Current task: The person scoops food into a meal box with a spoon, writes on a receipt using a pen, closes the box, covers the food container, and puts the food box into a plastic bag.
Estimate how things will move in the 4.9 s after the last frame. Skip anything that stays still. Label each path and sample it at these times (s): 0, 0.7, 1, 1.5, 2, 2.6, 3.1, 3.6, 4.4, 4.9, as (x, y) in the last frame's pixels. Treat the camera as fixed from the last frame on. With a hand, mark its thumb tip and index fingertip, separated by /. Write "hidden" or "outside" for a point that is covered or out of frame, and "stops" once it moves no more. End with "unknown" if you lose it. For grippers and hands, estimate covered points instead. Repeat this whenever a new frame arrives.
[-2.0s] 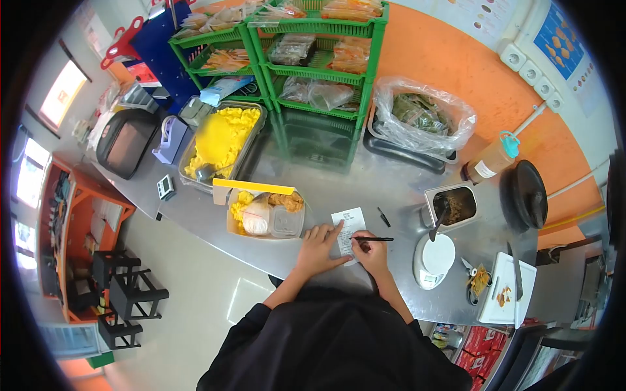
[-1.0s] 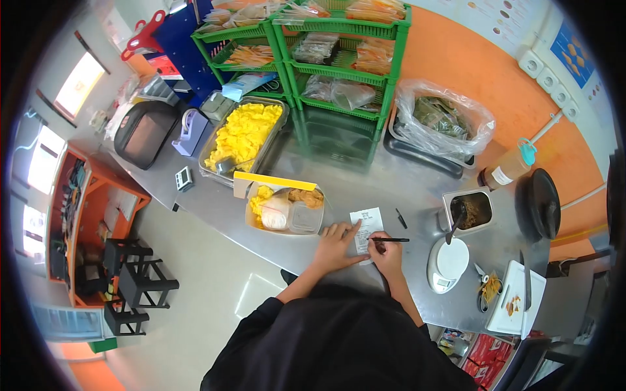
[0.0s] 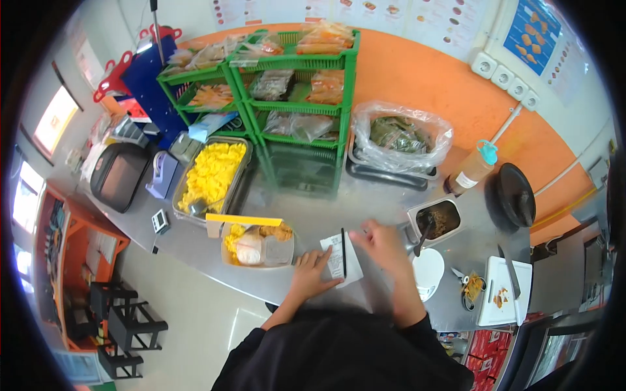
black pen: (343, 252) (343, 252) (343, 252) (343, 252) (343, 252) (370, 256) (362, 261) (356, 264) (368, 268) (364, 268)
small packet of green sauce: hidden (390, 122) (290, 258) (265, 243) (248, 232) stops
right hand: (353, 236)/(364, 231) (382, 109)/(382, 115) (290, 234)/(293, 229) (242, 252)/(238, 243) (344, 261)/(354, 259) (348, 257)/(351, 254) (343, 261)/(344, 258) (339, 266)/(340, 263) (349, 267)/(351, 265) (346, 268)/(348, 267)

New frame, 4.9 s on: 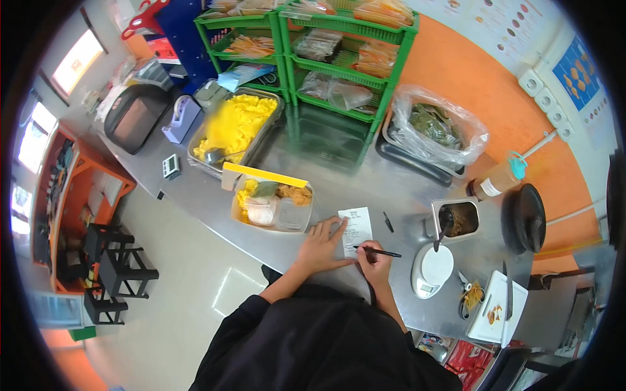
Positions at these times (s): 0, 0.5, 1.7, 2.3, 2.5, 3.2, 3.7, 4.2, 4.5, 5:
black pen: (379, 251) (377, 250) (378, 251) (373, 251) (377, 248) (368, 236) (386, 241) stops
white and yellow meal box: (272, 202) (272, 202) (272, 202) (272, 202) (272, 202) (272, 202) (271, 201) (279, 211) (278, 215) (279, 218)
right hand: (360, 248)/(362, 247) (358, 248)/(360, 246) (357, 250)/(359, 249) (353, 249)/(355, 247) (356, 245)/(358, 244) (361, 247)/(374, 252) (313, 198)/(315, 184) (319, 211)/(322, 189) (319, 228)/(324, 199) (305, 245)/(318, 205)

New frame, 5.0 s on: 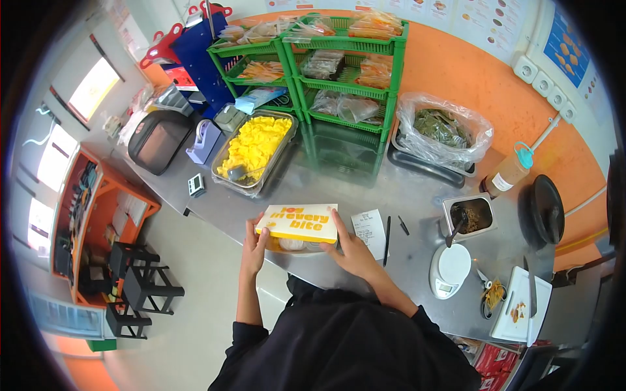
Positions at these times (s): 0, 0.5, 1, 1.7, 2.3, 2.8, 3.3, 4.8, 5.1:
white and yellow meal box: (298, 227) (300, 230) (300, 228) (302, 229) (303, 249) (211, 255) (164, 242) (187, 170) (187, 170)
left hand: (264, 227)/(259, 214) (282, 256)/(277, 237) (290, 249)/(281, 234) (302, 255)/(298, 233) (294, 270)/(297, 248) (193, 273)/(182, 252) (154, 247)/(144, 236) (164, 177)/(162, 164) (164, 176)/(161, 164)
right hand: (323, 248)/(332, 210) (339, 249)/(330, 232) (339, 251)/(333, 236) (334, 245)/(334, 237) (326, 233)/(328, 229) (205, 226)/(207, 221) (196, 144)/(199, 145) (188, 162)/(190, 166) (168, 171)/(170, 169)

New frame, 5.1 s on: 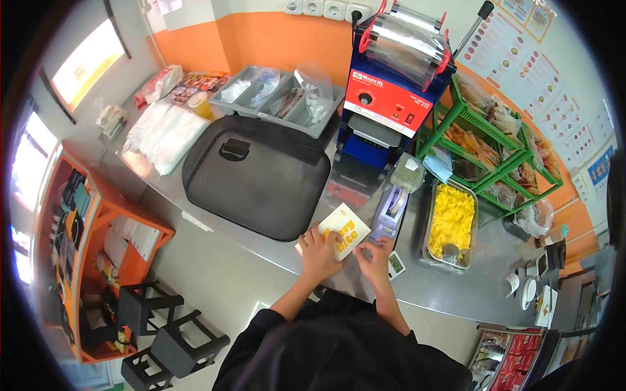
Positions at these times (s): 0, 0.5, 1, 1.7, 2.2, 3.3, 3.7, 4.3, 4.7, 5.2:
white and yellow meal box: (336, 234) (336, 233) (339, 237) (334, 241) (339, 238) (306, 226) stops
black mesh food cover: (256, 177) (256, 177) (256, 177) (249, 179) (232, 175) (478, 276) (485, 290) (477, 285) (471, 272) (469, 255)
metal tray of scrambled eggs: (451, 224) (451, 224) (451, 224) (451, 224) (451, 224) (451, 224) (451, 227) (456, 249) (463, 256) (466, 245)
left hand: (339, 256)/(336, 238) (340, 255)/(335, 237) (341, 262)/(336, 237) (339, 266)/(332, 239) (335, 268)/(330, 246) (341, 240)/(341, 229) (420, 236)/(421, 217) (423, 259)/(428, 235) (424, 267)/(433, 259) (417, 246)/(421, 251)
right hand: (353, 250)/(357, 249) (348, 256)/(354, 256) (343, 261)/(344, 252) (230, 159)/(232, 148) (212, 109)/(216, 93) (531, 262)/(532, 259) (538, 288)/(539, 286) (525, 274)/(526, 272) (512, 252)/(514, 249) (501, 240)/(504, 237)

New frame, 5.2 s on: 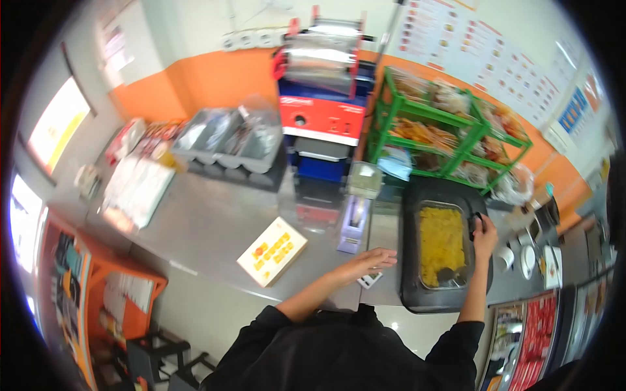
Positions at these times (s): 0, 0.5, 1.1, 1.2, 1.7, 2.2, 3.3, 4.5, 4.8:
black mesh food cover: (445, 244) (292, 312) stops
clear plastic bag: hidden hidden hidden hidden (119, 180) (119, 180) (117, 179) (70, 207) (69, 221)
left hand: (381, 250)/(390, 254) (245, 304)/(254, 300) (143, 356)/(145, 356) (135, 346)/(137, 347) (99, 274)/(102, 276) (94, 257)/(97, 257) (114, 207)/(107, 193) (64, 232)/(65, 228) (66, 229)/(72, 217)
right hand: (476, 220)/(479, 216) (250, 260)/(251, 262) (118, 272)/(121, 275) (103, 254)/(104, 256) (114, 206)/(115, 205) (110, 198)/(111, 196) (114, 190)/(116, 192) (66, 193)/(68, 196) (63, 216)/(61, 205)

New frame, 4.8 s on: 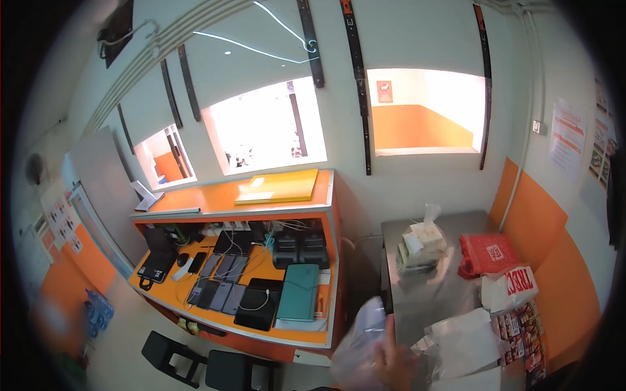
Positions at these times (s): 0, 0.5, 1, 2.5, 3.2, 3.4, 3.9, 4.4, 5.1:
clear plastic bag: (364, 347) (385, 358) (408, 390) hidden hidden hidden hidden hidden hidden
left hand: (345, 347)/(373, 343) (287, 327)/(341, 334) outside unknown
right hand: (366, 347)/(382, 322) (466, 357)/(478, 339) outside unknown

